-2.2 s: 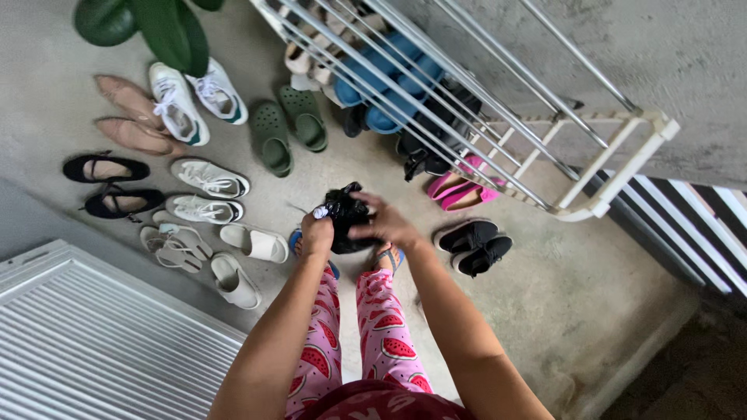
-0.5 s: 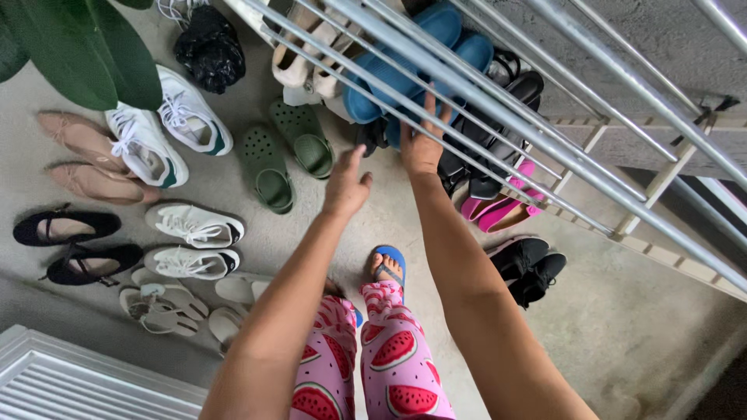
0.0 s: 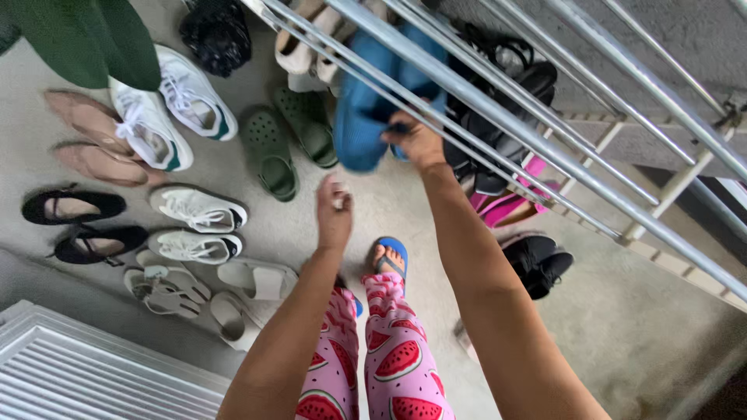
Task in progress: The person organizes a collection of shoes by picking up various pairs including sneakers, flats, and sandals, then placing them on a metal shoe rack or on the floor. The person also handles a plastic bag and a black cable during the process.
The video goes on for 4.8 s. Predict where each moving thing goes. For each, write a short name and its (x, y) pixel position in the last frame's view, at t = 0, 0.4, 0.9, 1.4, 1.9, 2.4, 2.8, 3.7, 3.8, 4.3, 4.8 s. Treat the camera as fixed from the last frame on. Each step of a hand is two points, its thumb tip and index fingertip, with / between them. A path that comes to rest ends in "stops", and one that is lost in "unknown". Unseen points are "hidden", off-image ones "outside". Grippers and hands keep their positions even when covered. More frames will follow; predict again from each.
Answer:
pair of blue slides: (388, 96) (368, 190) (408, 167) stops
pair of black strappy heeled sandals: (502, 128) (502, 128) (502, 128) (504, 112) (493, 116) (486, 130) (423, 120) (464, 210) (464, 209) (467, 221) (467, 221)
left hand: (347, 196)/(333, 173) (306, 195)/(281, 174) (347, 220)/(325, 188) (382, 230)/(371, 192) (389, 247)/(384, 212) (391, 247)/(386, 212) (393, 244)/(381, 210) (406, 240)/(403, 207) (410, 240)/(407, 207) (402, 193)/(381, 153) (343, 75)/(335, 23)
right hand: (380, 141)/(391, 119) (370, 220)/(364, 204) (412, 175)/(426, 142) (474, 155)/(500, 124) (486, 150)/(496, 137) (487, 174)/(487, 168) (438, 164)/(432, 160) (470, 259)/(469, 240) (464, 254)/(461, 234) (410, 171)/(407, 148) (384, 71)/(388, 49)

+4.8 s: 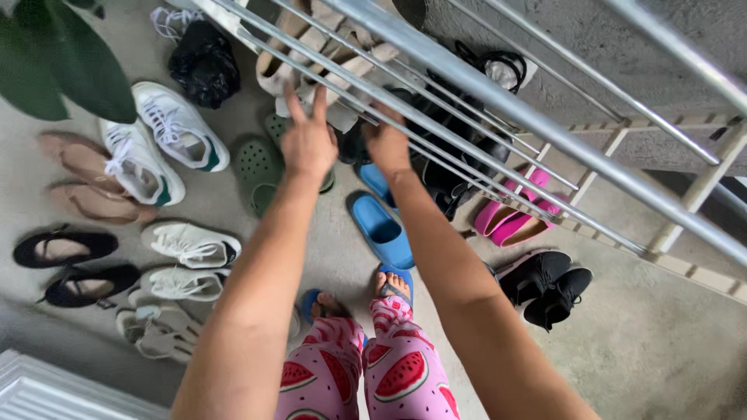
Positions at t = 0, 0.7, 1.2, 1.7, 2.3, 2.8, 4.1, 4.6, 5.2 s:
pair of beige flats: (317, 58) (321, 66) (348, 89) (358, 123) (328, 238) (297, 332) (138, 365) (55, 307) (75, 293)
black cable with white wrapped end: (500, 69) (500, 69) (500, 69) (491, 56) (395, 234) (359, 364) hidden (61, 128) (61, 128)
left hand: (327, 131)/(317, 85) (326, 122)/(332, 83) (359, 137)/(352, 127) (368, 168)/(358, 157) (334, 263)/(323, 258) (302, 342)/(303, 337) (173, 356)/(175, 359) (103, 309)/(107, 307) (102, 293)/(100, 289)
right hand: (369, 126)/(371, 106) (486, 83)/(509, 73) (458, 100)/(469, 91) (490, 73)/(516, 67) (403, 245)/(404, 240) (370, 356)/(364, 347) outside (126, 309)/(93, 298) (140, 279)/(132, 269)

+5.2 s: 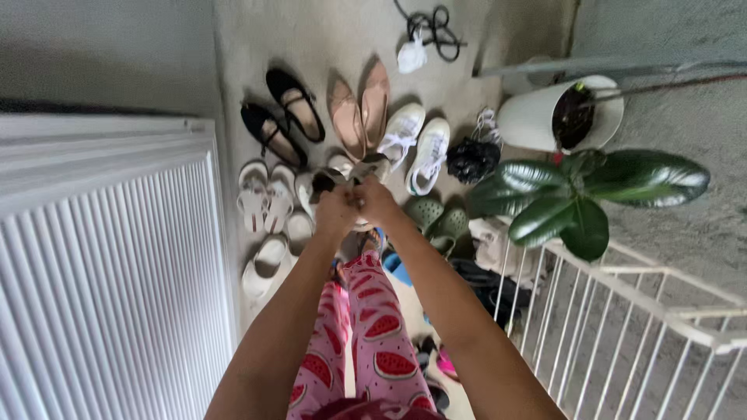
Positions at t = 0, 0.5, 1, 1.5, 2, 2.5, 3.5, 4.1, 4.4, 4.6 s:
pair of beige flats: (350, 184) (436, 60) (433, 79) stops
pair of black ankle boots: (483, 337) (483, 337) (483, 337) (483, 337) (483, 337) (483, 337) (495, 358) (496, 362) stops
left hand: (353, 200)/(346, 189) (421, 143)/(427, 112) (422, 213)/(418, 199) (420, 249)/(405, 254) (410, 327)/(414, 296) (458, 357)/(466, 334) outside/(547, 391) (516, 395)/(539, 390) stops
right hand: (357, 205)/(360, 191) (437, 134)/(439, 114) (421, 200)/(416, 190) (414, 259)/(397, 249) (456, 342)/(458, 332) (476, 357)/(476, 350) (478, 364)/(487, 372) (479, 374)/(481, 370) (477, 376)/(488, 371) (473, 368)/(480, 370)

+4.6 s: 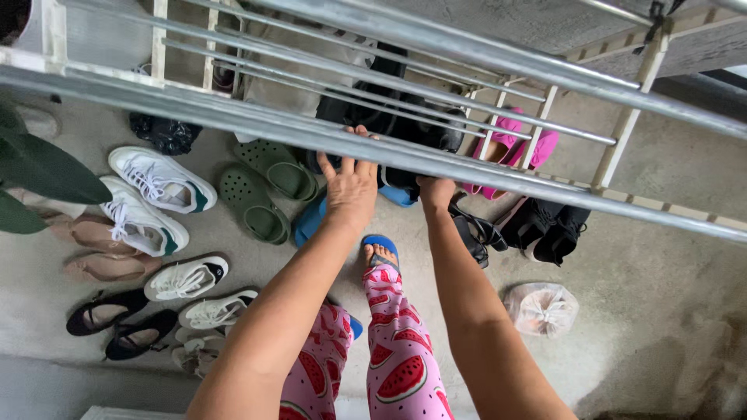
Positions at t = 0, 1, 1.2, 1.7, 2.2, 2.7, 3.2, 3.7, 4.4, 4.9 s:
pair of black ankle boots: (423, 142) (419, 161) (422, 168) (405, 223) (422, 251) (477, 280) (519, 298) (543, 256) stops
pair of black flip-flops: (360, 105) (360, 105) (360, 105) (360, 105) (360, 105) (360, 105) (360, 105) (360, 105) (360, 105) (382, 118)
left hand: (369, 171)/(372, 133) (364, 173)/(374, 134) (364, 180)/(375, 133) (356, 184)/(356, 130) (350, 309)/(359, 253) (408, 346)/(425, 291) (414, 318)/(427, 276) (344, 274)/(338, 271) (344, 215)/(338, 187) (347, 213)/(341, 187)
right hand: (419, 176)/(430, 165) (434, 192)/(444, 176) (448, 207)/(456, 193) (418, 247)/(427, 236) (427, 266)/(432, 260) (467, 288)/(473, 284) (472, 296)/(480, 291) (385, 218)/(381, 218) (369, 161)/(365, 131) (365, 178)/(368, 143)

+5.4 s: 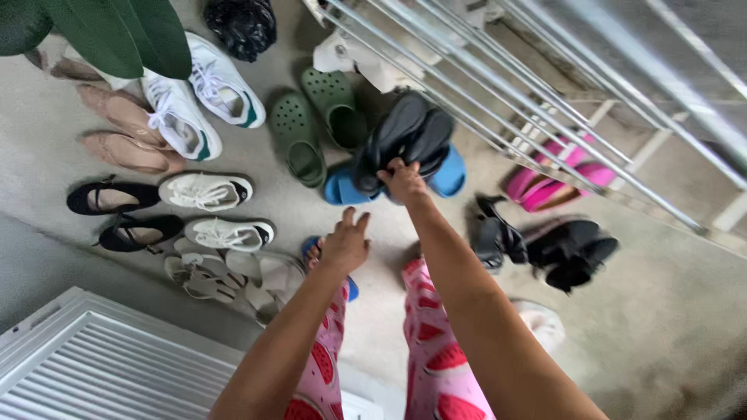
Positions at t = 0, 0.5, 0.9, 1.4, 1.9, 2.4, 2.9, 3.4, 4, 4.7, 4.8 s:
pair of black flip-flops: (404, 142) (419, 327) (551, 389) (553, 374) (565, 317) (583, 259) stops
left hand: (366, 245)/(365, 216) (349, 355)/(353, 301) (365, 373)/(408, 326) (418, 338)/(422, 303) (493, 352)/(502, 325) (496, 356)/(507, 332) outside/(469, 373) outside/(325, 326) (300, 411)/(296, 355) (398, 173)/(392, 135) (406, 167)/(407, 127)
right hand: (378, 174)/(390, 160) (377, 281)/(396, 262) (428, 307)/(452, 292) (474, 335)/(482, 323) (512, 313)/(524, 305) (508, 312)/(507, 303) (467, 360)/(452, 334) (443, 353)/(442, 331) (359, 292)/(363, 277) (428, 187)/(417, 185) (432, 178)/(423, 176)

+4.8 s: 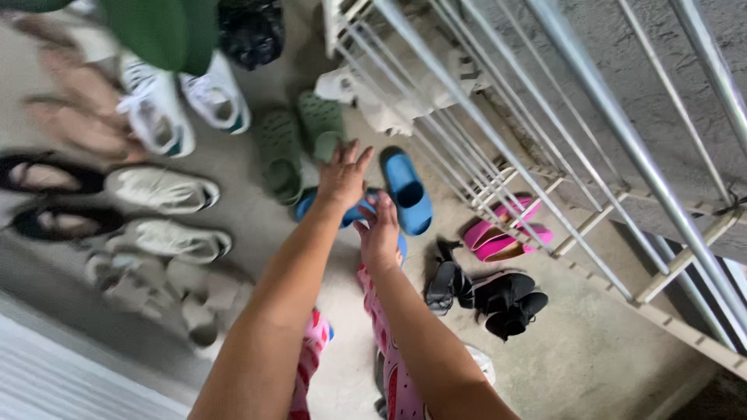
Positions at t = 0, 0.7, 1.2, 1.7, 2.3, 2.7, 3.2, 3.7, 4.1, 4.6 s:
white printed plastic bag: (397, 76) (382, 68) (376, 77) (343, 168) (249, 234) (195, 225) (92, 178) outside stops
left hand: (361, 183)/(370, 148) (358, 126)/(370, 109) (359, 111)/(359, 102) (331, 217)/(335, 215) (224, 306)/(227, 291) (138, 303)/(133, 280) outside outside outside (18, 234)/(70, 199)
right hand: (386, 202)/(377, 196) (422, 160)/(406, 159) (434, 149)/(414, 148) (421, 188)/(411, 183) (292, 265)/(293, 262) (181, 268)/(189, 272) (14, 219)/(27, 219) (35, 197)/(47, 186) outside (95, 225)/(90, 194)

